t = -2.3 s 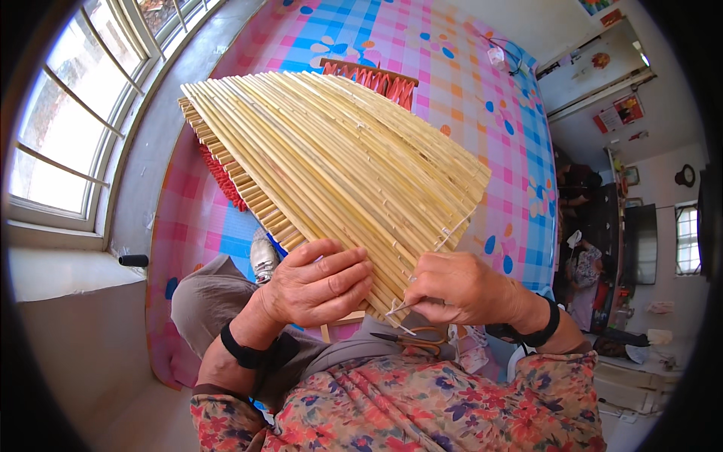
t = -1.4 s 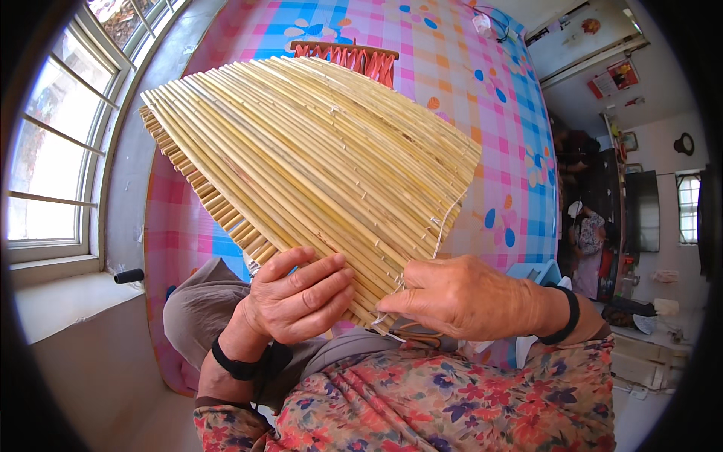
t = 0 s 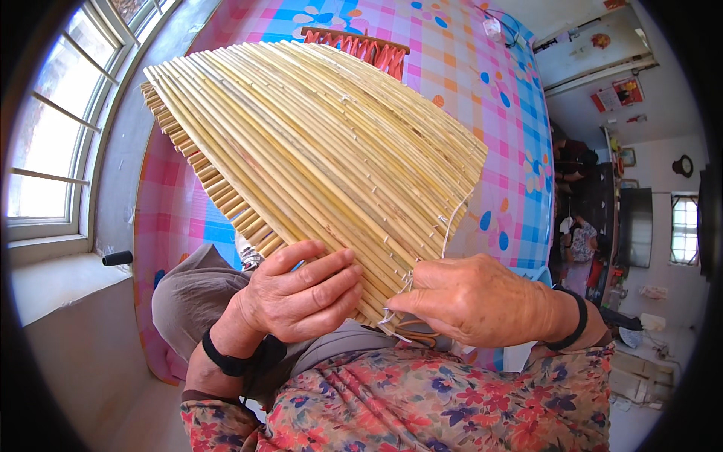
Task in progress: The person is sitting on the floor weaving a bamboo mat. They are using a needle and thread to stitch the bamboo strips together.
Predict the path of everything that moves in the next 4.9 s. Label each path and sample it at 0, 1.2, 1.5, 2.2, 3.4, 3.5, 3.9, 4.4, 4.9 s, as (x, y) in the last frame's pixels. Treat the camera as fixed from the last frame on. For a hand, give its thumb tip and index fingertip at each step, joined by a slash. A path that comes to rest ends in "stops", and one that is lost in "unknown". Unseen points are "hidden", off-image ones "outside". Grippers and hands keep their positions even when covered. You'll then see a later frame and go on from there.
bamboo stalk mat: (328, 158) (269, 111) (263, 22) (289, 6) (330, 69) (342, 75) (355, 84) (348, 86) (339, 86)
needle with white thread: (387, 313) (436, 258) (541, 131) (567, 108) (465, 249) (465, 255) (461, 265) (466, 262) (485, 257)
left hand: (345, 297)/(352, 290) (390, 262)/(390, 246) (474, 148)/(462, 103) (511, 118)/(488, 81) (418, 252)/(441, 219) (418, 257)/(442, 225) (409, 258)/(432, 234) (415, 254)/(436, 235) (418, 251)/(438, 241)
right hand: (425, 319)/(394, 304) (462, 252)/(449, 252) (542, 126)/(525, 108) (573, 114)/(561, 99) (498, 254)/(471, 246) (498, 254)/(475, 246) (487, 268)/(483, 261) (499, 262)/(487, 256) (511, 263)/(498, 250)

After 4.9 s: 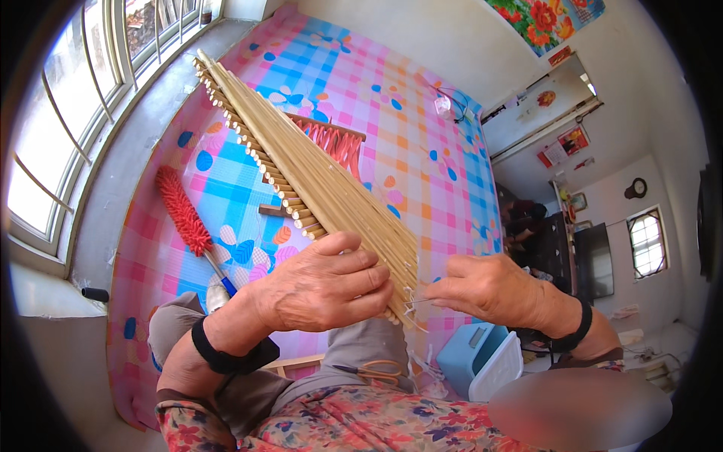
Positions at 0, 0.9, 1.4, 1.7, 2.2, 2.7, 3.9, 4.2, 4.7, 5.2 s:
bamboo stalk mat: (314, 181) (316, 186) (316, 190) (317, 191) (305, 141) (307, 126) (307, 129) (299, 125) (377, 191) (425, 206)
needle with white thread: (420, 301) (413, 308) (406, 309) (401, 312) (450, 249) hidden hidden hidden hidden hidden
left hand: (369, 299)/(382, 289) (369, 305)/(380, 293) (366, 304)/(376, 299) (368, 312)/(380, 298) (412, 256)/(407, 246) (431, 217)/(424, 215) (418, 268)/(414, 261) (409, 270)/(409, 263) (414, 265)/(433, 247) (430, 248)/(445, 228)
right hand: (442, 303)/(430, 294) (446, 307)/(428, 300) (440, 309)/(419, 301) (425, 318)/(415, 312) (456, 258)/(451, 253) (478, 224)/(467, 217) (451, 274)/(435, 230) (430, 279)/(424, 228) (446, 307)/(440, 300) (432, 258)/(431, 250)

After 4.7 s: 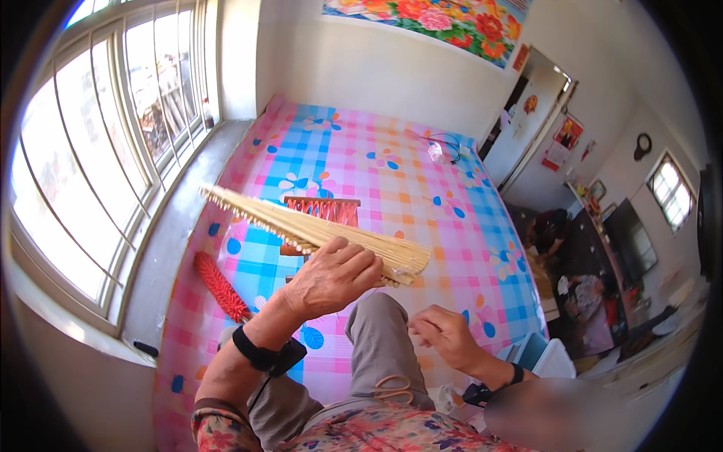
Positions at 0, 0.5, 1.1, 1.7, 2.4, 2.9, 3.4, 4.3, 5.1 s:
bamboo stalk mat: (328, 235) (370, 238) (377, 235) (383, 237) (372, 237) (367, 260) (363, 270) (347, 290) (335, 293)
needle with white thread: hidden hidden hidden hidden (452, 335) (433, 341) (409, 347) (421, 347) (394, 361)
left hand: (373, 284)/(379, 265) (389, 270)/(392, 251) (384, 267)/(386, 244) (379, 265)/(386, 244) (386, 268)/(386, 245) (392, 321)/(393, 303) (378, 337)/(379, 324) (366, 367)/(375, 355) (371, 368)/(379, 355)
right hand: (420, 317)/(415, 313) (395, 278)/(394, 272) (392, 267)/(392, 256) (385, 270)/(385, 260) (458, 343)/(459, 341) (429, 335)/(426, 314) (422, 351)/(414, 352) (431, 349)/(426, 337) (405, 364)/(397, 359)

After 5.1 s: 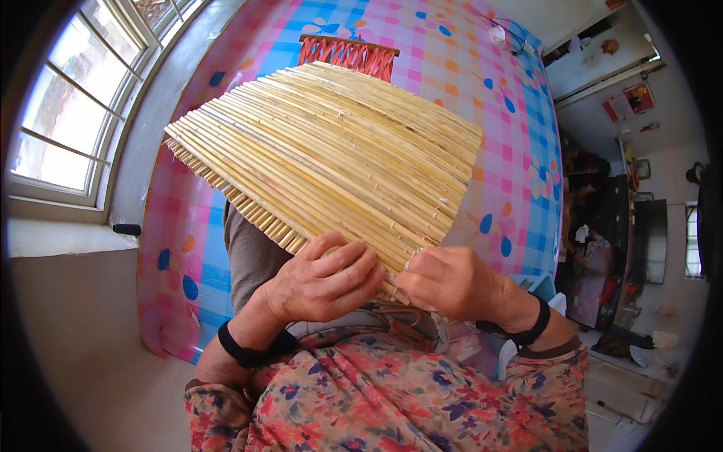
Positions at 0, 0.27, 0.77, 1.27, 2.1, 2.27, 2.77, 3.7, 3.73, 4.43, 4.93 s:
bamboo stalk mat: (337, 160) (335, 160) (341, 160) (343, 161) (350, 158) (354, 156) (363, 151) (372, 146) (373, 145) (352, 146) (352, 146)
needle with white thread: (398, 282) (403, 294) (399, 286) (400, 286) (420, 272) (424, 270) (433, 263) (423, 275) (424, 275) (440, 289) (445, 300)
left hand: (364, 282)/(379, 269) (367, 283)/(380, 269) (366, 283)/(376, 273) (367, 283)/(376, 271) (365, 279)/(376, 263) (368, 277)/(379, 260) (375, 277)/(390, 249) (393, 260)/(404, 228) (393, 260)/(405, 228) (370, 297)/(389, 277) (375, 306)/(387, 300)
right hand: (411, 290)/(403, 282) (419, 294)/(410, 293) (410, 284)/(403, 274) (413, 284)/(409, 273) (395, 285)/(383, 269) (399, 280)/(389, 273) (462, 252)/(451, 269) (454, 256)/(441, 277) (454, 258)/(442, 278) (454, 302)/(451, 307) (461, 307)/(461, 306)

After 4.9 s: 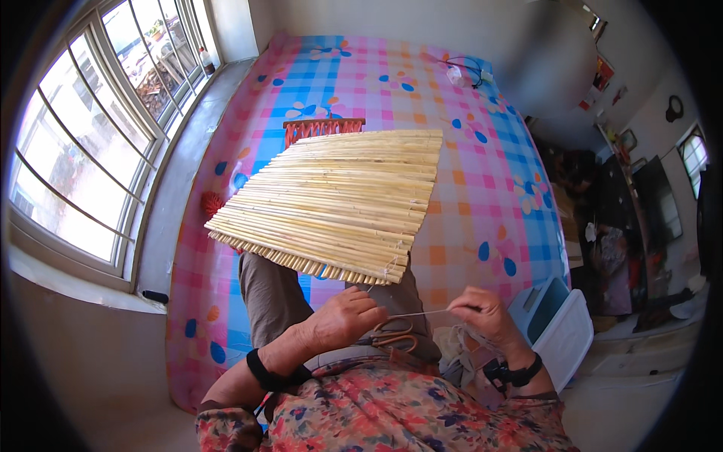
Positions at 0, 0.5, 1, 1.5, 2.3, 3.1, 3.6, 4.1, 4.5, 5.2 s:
bamboo stalk mat: (337, 203) (337, 203) (337, 203) (337, 203) (337, 203) (336, 206) (338, 154) (340, 114) (342, 107) (346, 103)
needle with white thread: (438, 311) (532, 281) (453, 295) (415, 308) (458, 289) (421, 276) (422, 225) (398, 113) (393, 103) (397, 93)
left hand: (374, 324)/(383, 316) (361, 318)/(369, 311) (374, 339)/(388, 320) (410, 319)/(412, 301) (384, 330)/(383, 325) (339, 279)/(347, 255) (353, 185)/(354, 159) (356, 113)/(352, 96) (357, 105)/(348, 93) (360, 95)/(355, 81)
right hand: (454, 313)/(454, 312) (540, 280)/(539, 281) (466, 297)/(464, 293) (423, 316)/(421, 309) (474, 280)/(480, 279) (427, 273)/(421, 267) (424, 226)/(422, 221) (406, 126)/(404, 105) (404, 123)/(399, 98) (408, 112)/(402, 90)

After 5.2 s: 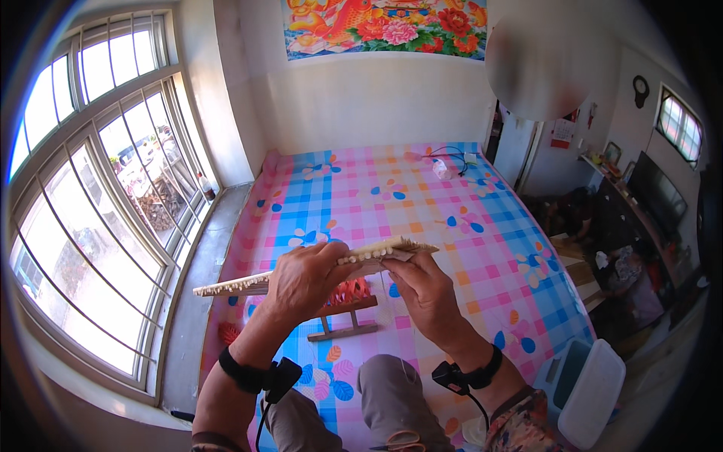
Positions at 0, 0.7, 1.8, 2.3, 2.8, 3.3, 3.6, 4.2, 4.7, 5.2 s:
bamboo stalk mat: (339, 260) (335, 263) (336, 263) (337, 263) (335, 265) (333, 268) (346, 294) (355, 352) stops
needle with white thread: (381, 262) (375, 264) (374, 265) (374, 265) (374, 266) (374, 268) (395, 320) (412, 409) (411, 416) (409, 417)
left hand: (348, 269)/(342, 254) (350, 270)/(338, 260) (348, 273)/(339, 261) (348, 273)/(339, 262) (342, 274)/(337, 260) (348, 278)/(340, 264) (367, 332)/(360, 306) (375, 413)/(378, 397) (374, 418)/(378, 399) (372, 418)/(375, 403)
right hand: (394, 276)/(385, 260) (388, 277)/(379, 264) (386, 278)/(379, 263) (386, 280)/(379, 263) (384, 281)/(377, 264) (389, 281)/(378, 267) (404, 330)/(397, 318) (409, 419)/(402, 410) (411, 431)/(404, 417) (414, 434)/(411, 428)

